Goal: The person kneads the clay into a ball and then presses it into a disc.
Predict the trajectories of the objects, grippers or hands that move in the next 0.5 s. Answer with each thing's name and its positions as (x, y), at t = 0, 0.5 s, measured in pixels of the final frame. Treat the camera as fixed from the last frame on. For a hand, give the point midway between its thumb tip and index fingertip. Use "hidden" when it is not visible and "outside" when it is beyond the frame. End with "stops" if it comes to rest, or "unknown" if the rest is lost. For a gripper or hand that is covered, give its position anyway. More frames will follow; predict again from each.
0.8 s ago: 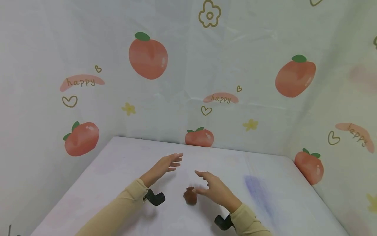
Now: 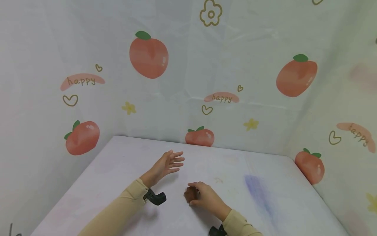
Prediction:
brown clay lump: (191, 194) (195, 175)
right hand: (187, 196) (192, 177)

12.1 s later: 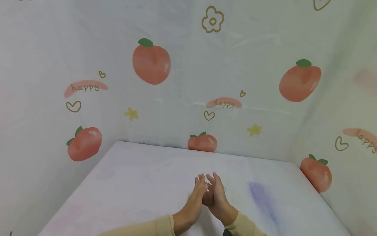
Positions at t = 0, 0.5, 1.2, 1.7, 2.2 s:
left hand: (203, 178) (198, 183) (204, 177) (195, 174) (197, 172)

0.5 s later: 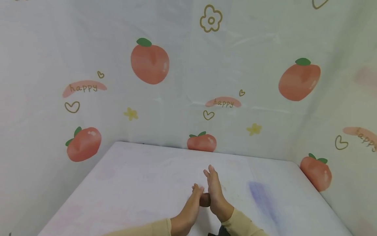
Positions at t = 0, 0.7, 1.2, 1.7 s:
left hand: (197, 183) (203, 177) (195, 174) (196, 172)

